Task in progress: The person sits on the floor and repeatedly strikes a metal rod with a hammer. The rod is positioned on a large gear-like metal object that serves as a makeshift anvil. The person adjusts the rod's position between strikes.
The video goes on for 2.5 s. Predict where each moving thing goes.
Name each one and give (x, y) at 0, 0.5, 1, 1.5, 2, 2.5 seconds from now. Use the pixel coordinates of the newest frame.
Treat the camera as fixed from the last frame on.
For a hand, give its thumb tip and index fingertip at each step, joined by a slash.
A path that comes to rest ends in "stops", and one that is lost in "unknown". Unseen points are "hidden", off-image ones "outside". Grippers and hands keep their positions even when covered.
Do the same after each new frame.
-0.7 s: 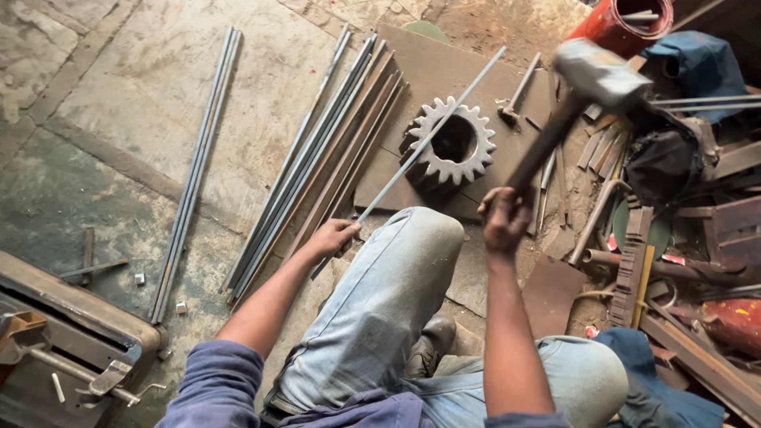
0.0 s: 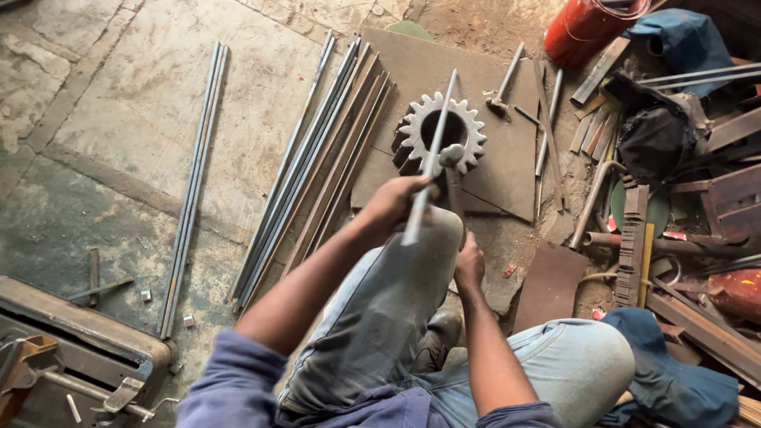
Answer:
thin gray metal rod: (434, 152) (472, 128) (413, 127) (384, 163) (346, 191) (332, 201)
large hammer with dark handle: (455, 194) (458, 215) (507, 133) (484, 104) (498, 82) (471, 117)
left hand: (423, 178)/(433, 196) (469, 131)/(485, 155) (361, 195)/(352, 195) (324, 227)/(317, 225) (288, 257)/(282, 253) (277, 266)/(270, 258)
right hand: (446, 238)/(462, 239) (442, 240)/(441, 245) (493, 195)/(473, 196) (481, 161)/(467, 176) (497, 141)/(478, 156) (468, 153)/(464, 173)

